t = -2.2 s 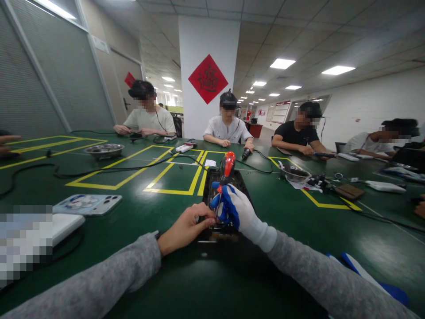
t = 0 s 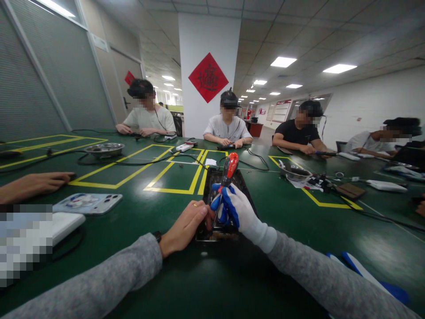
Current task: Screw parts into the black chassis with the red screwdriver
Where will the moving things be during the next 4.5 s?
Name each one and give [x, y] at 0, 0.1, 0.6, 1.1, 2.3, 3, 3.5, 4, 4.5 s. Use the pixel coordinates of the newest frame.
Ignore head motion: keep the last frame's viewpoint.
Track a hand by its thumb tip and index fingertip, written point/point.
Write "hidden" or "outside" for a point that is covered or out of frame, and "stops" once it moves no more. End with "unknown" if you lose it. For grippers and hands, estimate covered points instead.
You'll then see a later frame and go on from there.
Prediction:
red and black screwdriver: [227, 175] [227, 175] [226, 175] [230, 176] [230, 176] [231, 176] [241, 172] stops
left hand: [206, 208]/[211, 228] [207, 208]/[211, 227] [215, 219]/[216, 223] [217, 221]/[217, 223] [216, 221]/[214, 223] [216, 220]/[216, 221] [210, 207]/[215, 209] [209, 208]/[209, 210] [210, 209]/[210, 209]
right hand: [226, 187]/[216, 186] [226, 187]/[216, 187] [227, 187]/[218, 189] [228, 187]/[217, 186] [228, 188]/[218, 186] [230, 187]/[220, 185] [239, 177]/[231, 178] [239, 180]/[235, 180] [236, 180]/[233, 180]

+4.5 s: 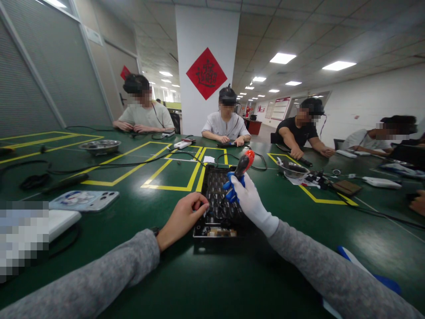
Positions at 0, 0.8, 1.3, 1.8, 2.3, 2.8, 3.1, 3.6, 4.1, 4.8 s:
red and black screwdriver: [240, 169] [249, 165] [257, 174] [254, 174] [249, 170] [258, 171] [251, 172] [247, 173] [252, 174] [249, 172]
left hand: [207, 205]/[207, 206] [221, 206]/[218, 206] [219, 207]/[217, 206] [218, 207]/[217, 207] [218, 208]/[218, 207] [217, 200]/[219, 202] [220, 205]/[227, 217] [220, 206]/[229, 223] [227, 209]/[229, 216] [235, 216]/[234, 217]
right hand: [234, 177]/[231, 177] [245, 170]/[238, 171] [251, 177]/[244, 173] [248, 178]/[241, 174] [243, 177]/[236, 174] [253, 176]/[245, 177] [247, 180]/[240, 182] [245, 181]/[238, 183] [251, 179]/[245, 183] [248, 177]/[240, 178]

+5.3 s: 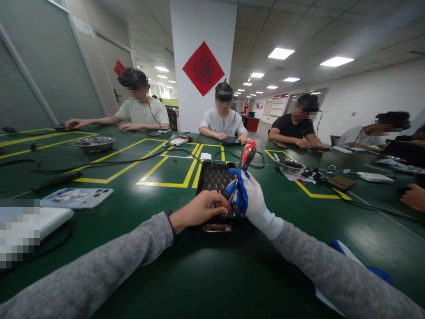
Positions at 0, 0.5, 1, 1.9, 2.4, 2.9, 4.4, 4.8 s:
left hand: [229, 211]/[229, 212] [229, 211]/[229, 212] [230, 210]/[230, 213] [230, 211]/[229, 211] [230, 211]/[227, 210] [228, 199]/[227, 212] [230, 210]/[228, 212] [229, 212]/[228, 212]

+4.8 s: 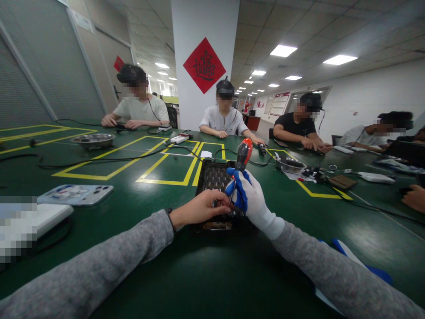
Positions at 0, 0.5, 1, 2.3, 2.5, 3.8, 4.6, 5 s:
red and black screwdriver: [240, 164] [240, 165] [241, 165] [249, 171] [252, 170] [234, 177] [250, 165] [245, 166]
left hand: [230, 211]/[229, 211] [230, 210]/[229, 209] [230, 210]/[228, 209] [215, 196]/[218, 191] [215, 201]/[219, 194] [218, 199]/[218, 198] [211, 197]/[214, 194] [217, 191]/[216, 195]
right hand: [240, 172]/[231, 172] [241, 172]/[232, 173] [241, 172]/[233, 172] [242, 173]/[239, 170] [246, 172]/[242, 170] [227, 187]/[222, 178] [245, 171]/[239, 170] [240, 177]/[235, 177]

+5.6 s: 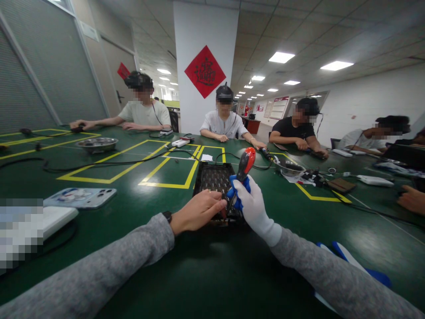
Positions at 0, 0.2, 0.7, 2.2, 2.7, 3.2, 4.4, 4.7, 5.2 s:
left hand: [226, 202]/[225, 217] [226, 202]/[224, 217] [232, 211]/[228, 210] [228, 210]/[227, 210] stops

